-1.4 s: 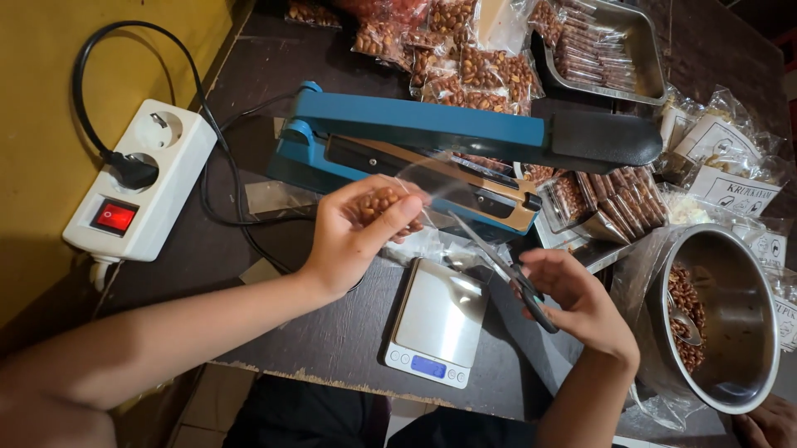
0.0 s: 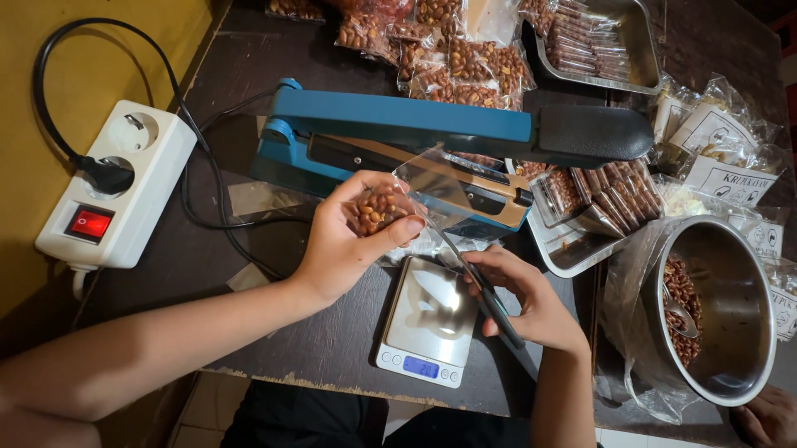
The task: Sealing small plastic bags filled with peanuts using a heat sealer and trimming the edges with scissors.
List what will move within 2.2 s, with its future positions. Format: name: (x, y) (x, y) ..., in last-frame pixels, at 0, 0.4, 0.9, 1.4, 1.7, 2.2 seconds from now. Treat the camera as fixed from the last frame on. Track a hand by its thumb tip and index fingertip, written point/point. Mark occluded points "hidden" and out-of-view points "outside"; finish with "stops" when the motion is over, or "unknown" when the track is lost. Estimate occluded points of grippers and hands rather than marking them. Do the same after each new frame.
small clear bag of peanuts: (389, 205) (391, 209) (391, 211) (392, 209) (391, 208) (402, 220)
left hand: (416, 223)/(403, 186) (416, 228)/(404, 195) (420, 228)/(409, 199) (417, 225)/(406, 197) (416, 224)/(405, 197) (429, 238)/(418, 213)
right hand: (478, 334)/(463, 257) (488, 337)/(467, 259) (489, 333)/(468, 261) (492, 327)/(473, 265) (487, 320)/(473, 263) (482, 319)/(472, 260)

